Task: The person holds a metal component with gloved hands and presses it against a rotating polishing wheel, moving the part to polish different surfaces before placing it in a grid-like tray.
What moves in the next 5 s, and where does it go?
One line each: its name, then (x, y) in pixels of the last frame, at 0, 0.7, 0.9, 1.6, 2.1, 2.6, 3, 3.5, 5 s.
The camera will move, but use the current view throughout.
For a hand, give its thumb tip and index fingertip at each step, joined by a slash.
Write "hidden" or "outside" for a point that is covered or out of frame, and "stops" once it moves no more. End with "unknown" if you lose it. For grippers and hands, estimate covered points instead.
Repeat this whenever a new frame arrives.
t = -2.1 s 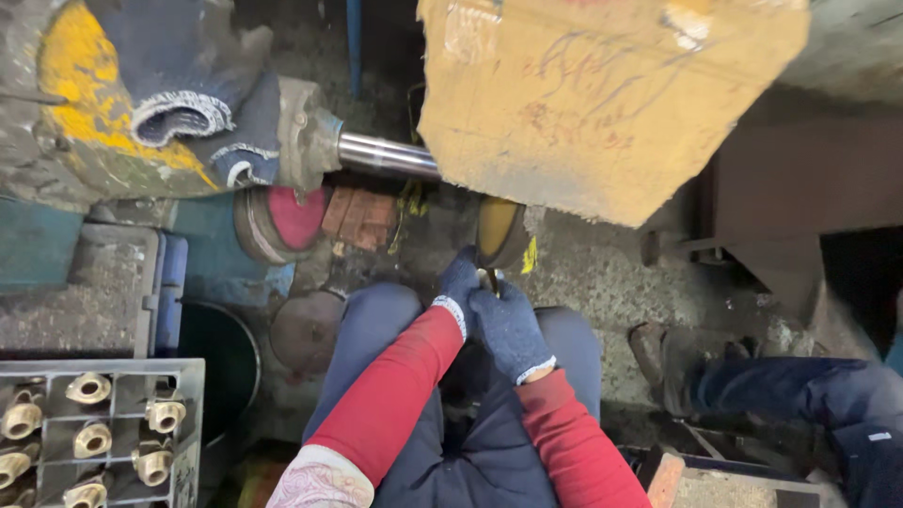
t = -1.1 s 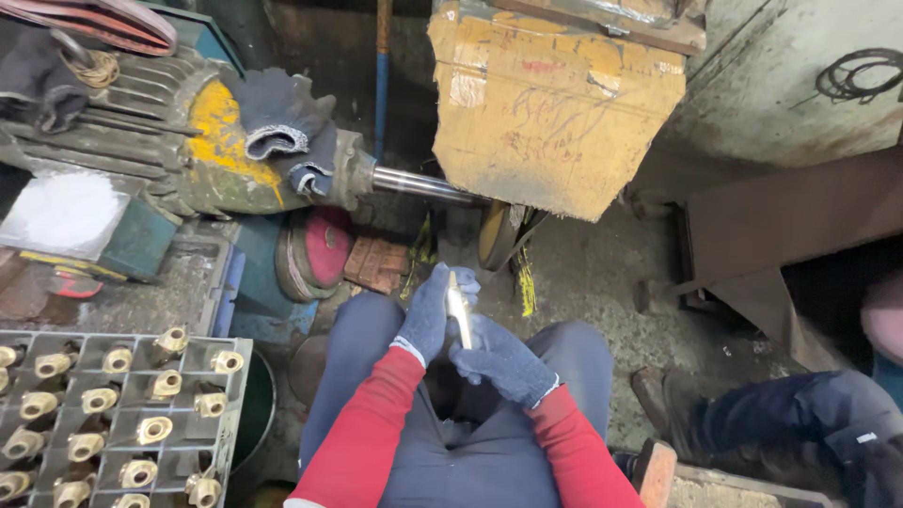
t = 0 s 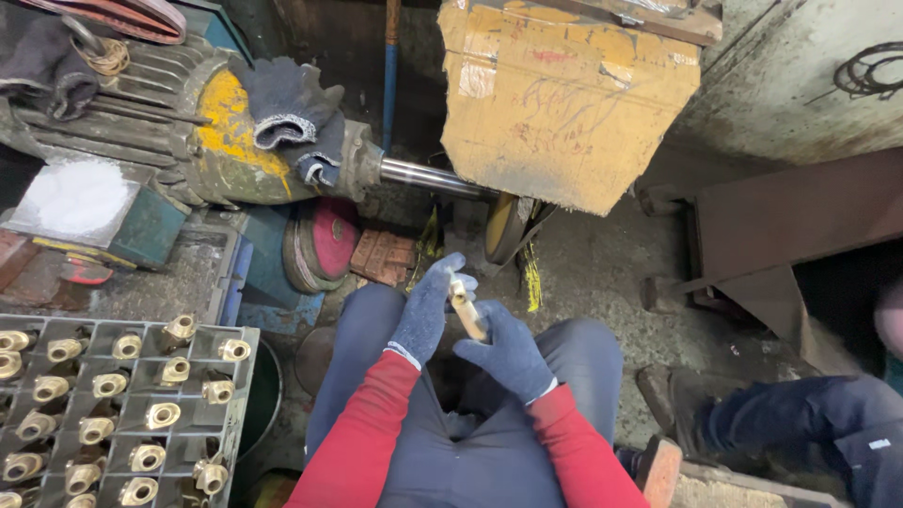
brass lever handle: (466, 310) (479, 309) (494, 301) (497, 307) (484, 283) (503, 312) (493, 342) (483, 327) hidden
left hand: (444, 271)/(461, 260) (462, 267)/(490, 284) (483, 278)/(503, 294) (510, 291)/(515, 295) (476, 271)/(489, 278) (461, 285)/(479, 282) (478, 305)/(493, 292) (475, 293)/(489, 290) (475, 297)/(486, 303)
right hand: (460, 346)/(467, 318) (465, 327)/(480, 313) (479, 308)/(490, 306) (482, 291)/(491, 305) (475, 292)/(478, 296) (506, 327)/(504, 306) (513, 321)/(485, 313) (498, 316)/(470, 311) (470, 295)/(470, 296)

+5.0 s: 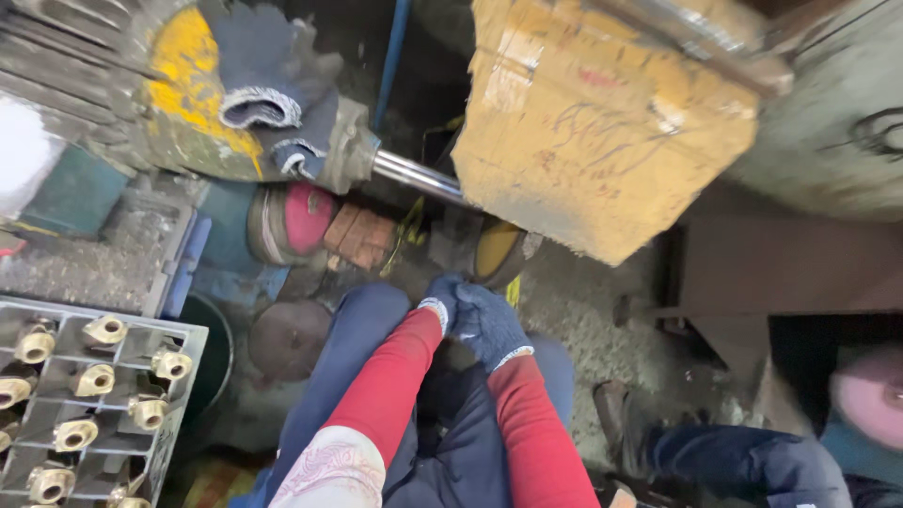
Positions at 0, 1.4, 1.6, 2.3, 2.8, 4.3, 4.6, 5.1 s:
brass lever handle: hidden (489, 296) (495, 289) (489, 282) (487, 279) (464, 313) (493, 306) (489, 281)
left hand: (462, 277)/(474, 285) (487, 281)/(493, 289) (490, 274)/(493, 284) (476, 266)/(483, 273) (476, 264)/(477, 272) (441, 287)/(458, 264) (456, 299)/(472, 270) (471, 280)/(471, 266)
right hand: (462, 290)/(461, 290) (479, 335)/(480, 332) (483, 318)/(490, 323) (477, 300)/(490, 308) (481, 294)/(489, 301) (484, 357)/(470, 336) (538, 315)/(519, 325) (519, 292)/(519, 281)

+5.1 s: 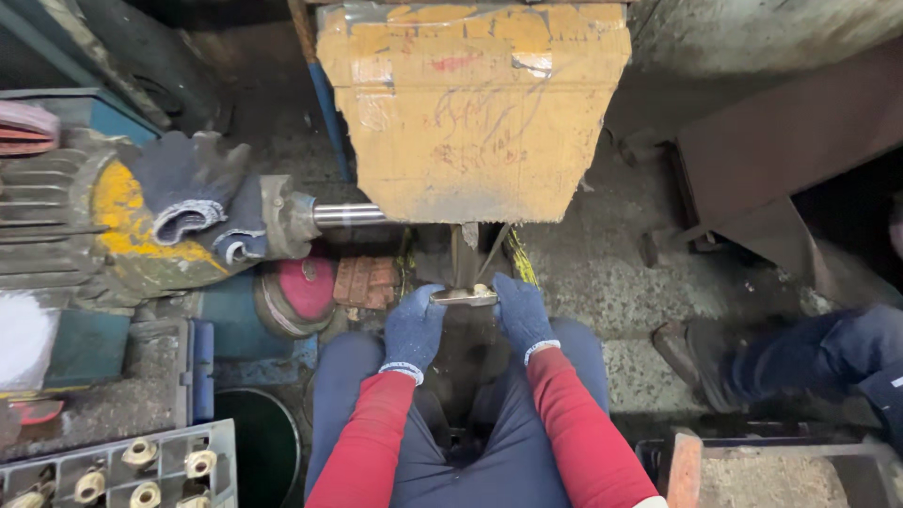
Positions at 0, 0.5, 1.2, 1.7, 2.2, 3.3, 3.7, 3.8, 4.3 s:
brass lever handle: (464, 296) (466, 296) (448, 311) (406, 356) (453, 374) (465, 290) (463, 291) (463, 289) (377, 336)
left hand: (441, 302)/(439, 288) (440, 302)/(436, 290) (416, 313)/(423, 290) (402, 360)/(420, 335) (446, 411)/(444, 340) (431, 276)/(434, 294) (431, 280)/(435, 292) (430, 278)/(436, 298) (358, 337)/(351, 346)
right hand: (500, 298)/(498, 287) (497, 291)/(496, 286) (486, 311)/(479, 330) (445, 378)/(423, 379) (488, 350)/(472, 333) (498, 297)/(495, 282) (494, 288)/(498, 288) (491, 292)/(496, 288) (491, 310)/(478, 286)

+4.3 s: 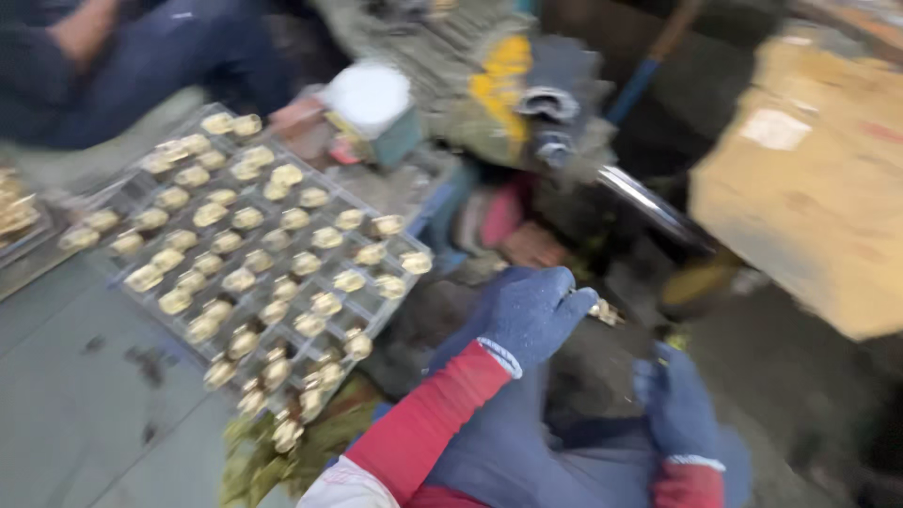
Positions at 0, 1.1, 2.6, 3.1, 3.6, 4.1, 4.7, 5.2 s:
brass lever handle: (598, 309) hidden (366, 320) stops
brass lever handle: (357, 343) hidden hidden hidden hidden (506, 432) (601, 419) (601, 406)
left hand: (586, 297)/(561, 300) (350, 316)/(360, 307) (378, 351)/(355, 297) (368, 343)/(361, 323) (351, 336)/(344, 306) (504, 404)/(508, 367) (590, 397)/(599, 365) (578, 397)/(593, 369)
right hand: (653, 373)/(657, 347) (647, 344)/(635, 339) (654, 337)/(642, 330) (654, 337)/(643, 332) (651, 335)/(640, 330) (601, 367)/(580, 346) (552, 360)/(532, 344) (564, 352)/(552, 341)

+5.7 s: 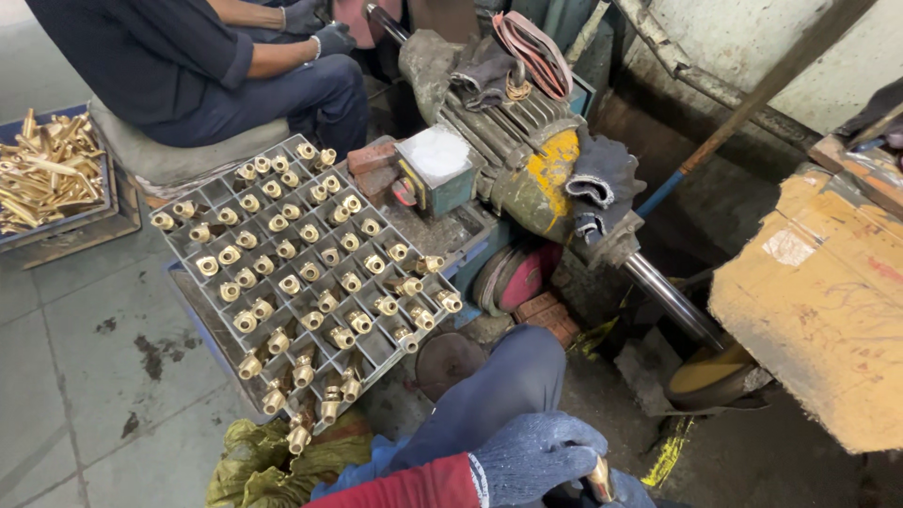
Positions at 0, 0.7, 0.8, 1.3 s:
brass lever handle: (598, 478) (576, 470) (574, 476) (568, 487)
left hand: (589, 459)/(597, 448) (565, 421)/(579, 427) (569, 419)/(581, 428) (583, 426)/(602, 436)
right hand: (590, 436)/(581, 431) outside/(545, 467) outside/(544, 473) outside/(569, 480)

